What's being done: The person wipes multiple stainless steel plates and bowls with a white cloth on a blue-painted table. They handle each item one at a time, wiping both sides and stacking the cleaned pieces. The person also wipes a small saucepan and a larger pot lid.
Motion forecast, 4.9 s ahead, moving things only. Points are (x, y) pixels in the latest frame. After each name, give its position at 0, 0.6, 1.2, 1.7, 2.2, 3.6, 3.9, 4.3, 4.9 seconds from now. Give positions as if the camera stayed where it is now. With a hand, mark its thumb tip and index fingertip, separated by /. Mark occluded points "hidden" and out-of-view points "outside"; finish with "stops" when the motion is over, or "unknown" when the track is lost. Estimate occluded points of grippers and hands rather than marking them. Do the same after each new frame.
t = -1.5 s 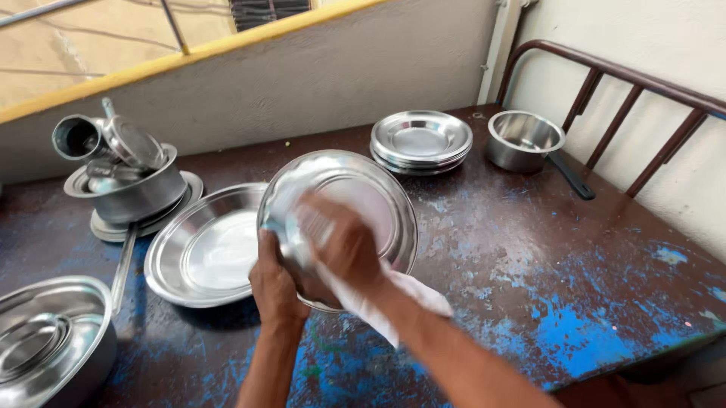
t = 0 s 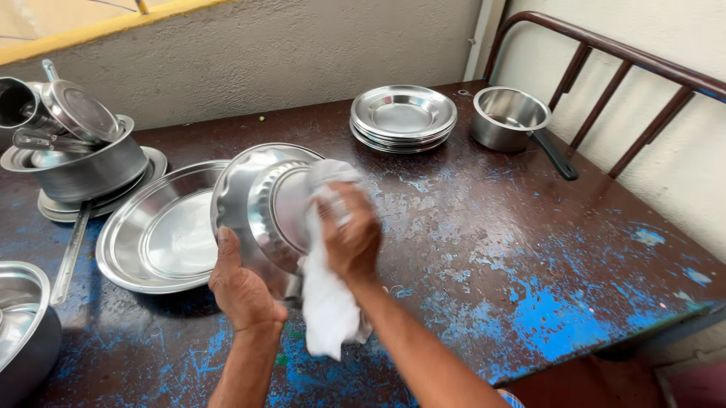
scalloped steel plate: (286, 223) (289, 214) (279, 204) (315, 213) (290, 215) (232, 206) (216, 181) (241, 204) (224, 177)
white cloth: (329, 272) (270, 225) (293, 255) (288, 238) (265, 235) (207, 209) (195, 260) (223, 185) (168, 211)
left hand: (217, 232)/(236, 219) (211, 234)/(235, 216) (217, 228)/(234, 217) (217, 228)/(256, 243) (190, 227)/(241, 214) (121, 212)/(169, 196) (121, 219)/(160, 203) (119, 214)/(165, 197) (112, 226)/(166, 194)
right hand: (317, 194)/(325, 180) (248, 263)/(255, 229) (275, 218)/(277, 196) (236, 232)/(231, 198) (233, 161)/(226, 140) (159, 105)/(166, 98) (147, 211)/(154, 203) (218, 83)/(221, 85) (130, 224)/(136, 219)

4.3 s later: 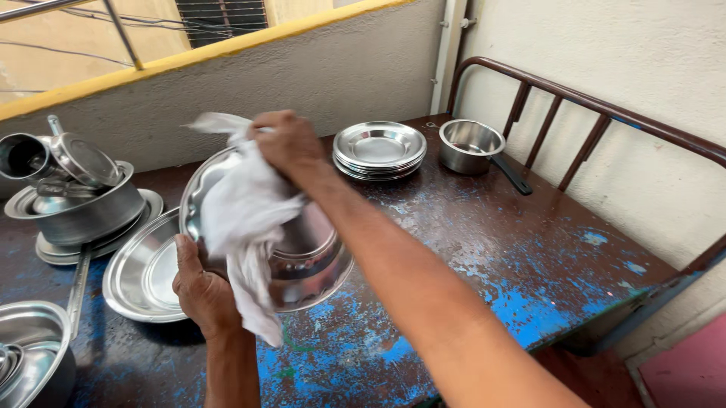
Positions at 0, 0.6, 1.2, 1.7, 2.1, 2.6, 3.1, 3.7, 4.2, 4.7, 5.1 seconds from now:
scalloped steel plate: (268, 229) (249, 208) (283, 226) (265, 207) (255, 215) (280, 218) (290, 217) (298, 237) (308, 241) (309, 238) (297, 217)
white cloth: (247, 215) (214, 236) (317, 222) (362, 217) (324, 268) (361, 253) (363, 238) (377, 232) (378, 236) (379, 246) (339, 276)
left hand: (173, 239)/(205, 226) (158, 252)/(200, 224) (209, 242)/(233, 236) (183, 246)/(207, 233) (185, 247)/(204, 236) (209, 247)/(232, 235) (230, 240)/(250, 233) (233, 240)/(243, 242) (246, 249)/(257, 249) (245, 241)/(262, 232) (239, 256)/(252, 250)
right hand: (248, 133)/(248, 134) (184, 247)/(188, 243) (361, 166)/(356, 161) (389, 155)/(384, 152) (340, 198)/(355, 194) (357, 175)/(351, 179) (364, 184)/(361, 181) (369, 189)/(366, 185) (370, 190)/(369, 188) (373, 197)/(371, 198) (364, 227)/(372, 220)

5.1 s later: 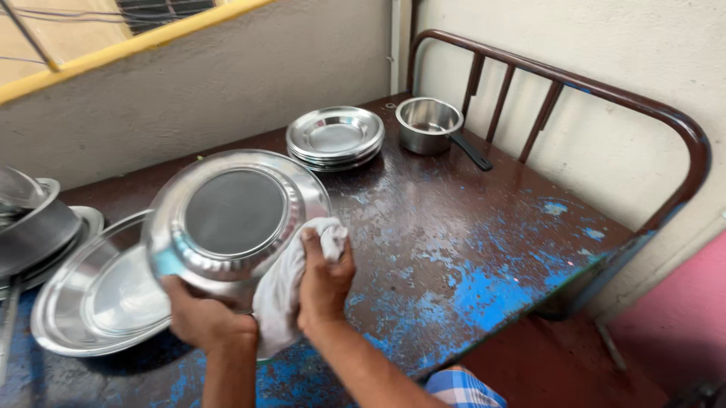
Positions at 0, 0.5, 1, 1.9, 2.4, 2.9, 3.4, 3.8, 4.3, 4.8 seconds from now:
scalloped steel plate: (237, 224) (250, 240) (258, 244) (237, 245) (291, 243) (272, 243) (266, 240) (267, 239) (275, 261) (263, 240)
white cloth: (288, 283) (304, 269) (300, 232) (283, 335) (276, 239) (269, 252) (234, 257) (234, 247) (239, 228) (214, 252)
left hand: (178, 274)/(197, 264) (207, 272)/(206, 242) (214, 285)/(223, 263) (172, 297)/(185, 266) (216, 287)/(223, 279) (227, 290)/(219, 252) (225, 289)/(217, 248) (235, 288)/(226, 252) (241, 291)/(238, 249) (228, 285)/(220, 240)
right hand: (309, 228)/(320, 219) (262, 312)/(221, 289) (277, 194)/(301, 151) (217, 302)/(210, 271) (170, 255)/(159, 239) (151, 251)/(132, 237) (169, 198)/(165, 187) (197, 182)/(203, 164) (184, 198)/(178, 170) (144, 251)/(145, 226)

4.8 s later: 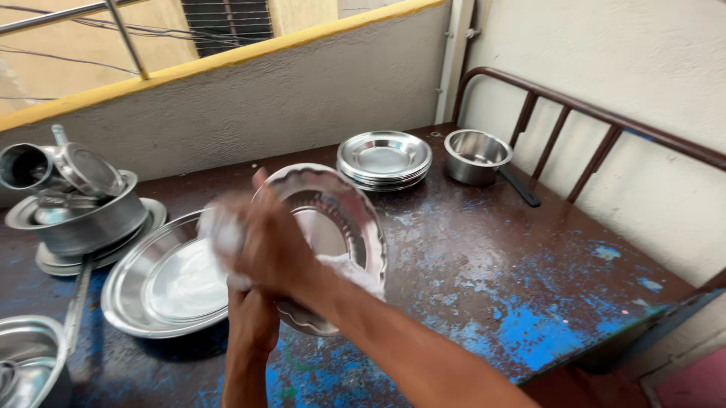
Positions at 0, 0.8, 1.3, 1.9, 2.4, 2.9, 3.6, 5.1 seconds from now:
scalloped steel plate: (315, 246) (318, 240) (300, 241) (311, 260) (316, 255) (314, 248) (319, 244) (284, 248)
white cloth: (278, 252) (317, 255) (315, 264) (277, 235) (256, 239) (278, 264) (312, 247) (333, 222)
left hand: (281, 284)/(276, 242) (273, 276)/(262, 242) (295, 285)/(293, 248) (269, 279)/(262, 248) (268, 276)/(263, 241) (277, 278)/(273, 246) (280, 294)/(271, 262) (224, 269)/(241, 250)
right hand: (219, 244)/(223, 221) (243, 216)/(252, 185) (238, 214)/(246, 186) (219, 235)/(215, 207) (244, 215)/(247, 199) (223, 249)/(217, 221) (219, 235)/(208, 204) (341, 227)/(329, 195)

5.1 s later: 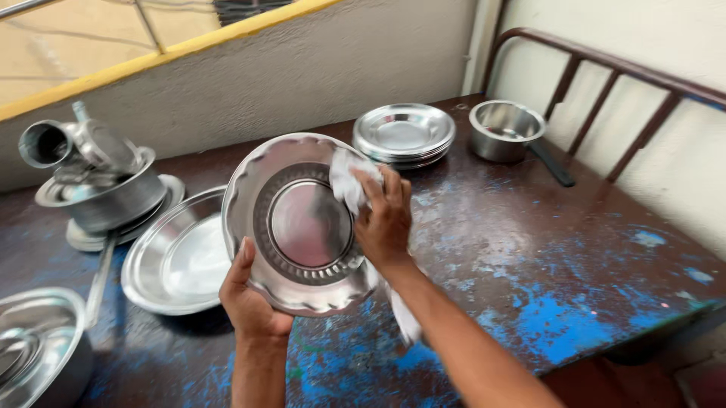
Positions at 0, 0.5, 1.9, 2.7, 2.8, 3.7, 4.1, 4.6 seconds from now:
scalloped steel plate: (306, 224) (302, 224) (277, 204) (333, 195) (354, 184) (413, 138) (419, 128) (419, 128)
white cloth: (357, 198) (301, 174) (284, 213) (387, 289) (388, 285) (429, 229) (429, 227) (422, 215)
left hand: (245, 244)/(263, 224) (233, 246)/(249, 224) (217, 246)/(236, 216) (302, 223)/(313, 212) (330, 208)/(339, 197) (403, 149)/(405, 151) (409, 149)/(410, 154) (383, 223)/(386, 218)
right hand: (366, 203)/(353, 168) (321, 167)/(285, 157) (283, 151)/(253, 125) (393, 214)/(383, 206) (411, 204)/(396, 202) (451, 175)/(446, 172) (452, 176)/(444, 174) (474, 173)/(454, 163)

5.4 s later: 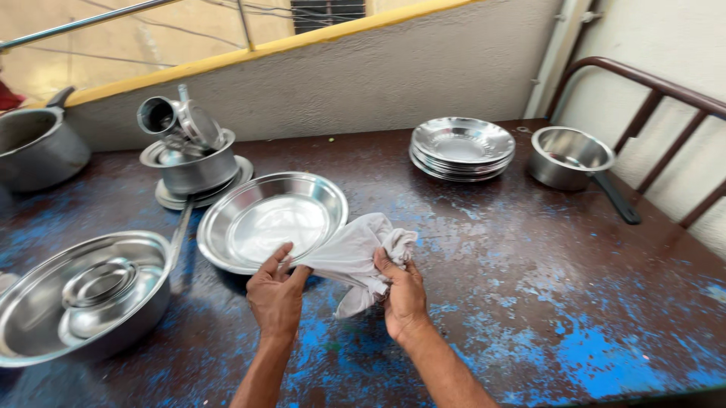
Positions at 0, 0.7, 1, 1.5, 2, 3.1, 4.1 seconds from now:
white cloth: (360, 258) (343, 256) (352, 245) (424, 217) (389, 262) (421, 236) (482, 230)
large deep steel platter: (273, 222) (283, 221) (276, 224) (312, 216) (302, 189) (337, 188) (427, 177)
left hand: (309, 266)/(291, 243) (272, 252)/(240, 251) (266, 262)/(240, 263) (289, 251)/(281, 253) (308, 244)/(290, 240) (321, 246)/(309, 238) (370, 225)/(363, 213)
right hand: (379, 254)/(380, 244) (358, 250)/(362, 238) (369, 243)/(372, 233) (454, 213)/(448, 200) (404, 230)/(390, 238) (454, 209)/(435, 201) (500, 221)/(504, 214)

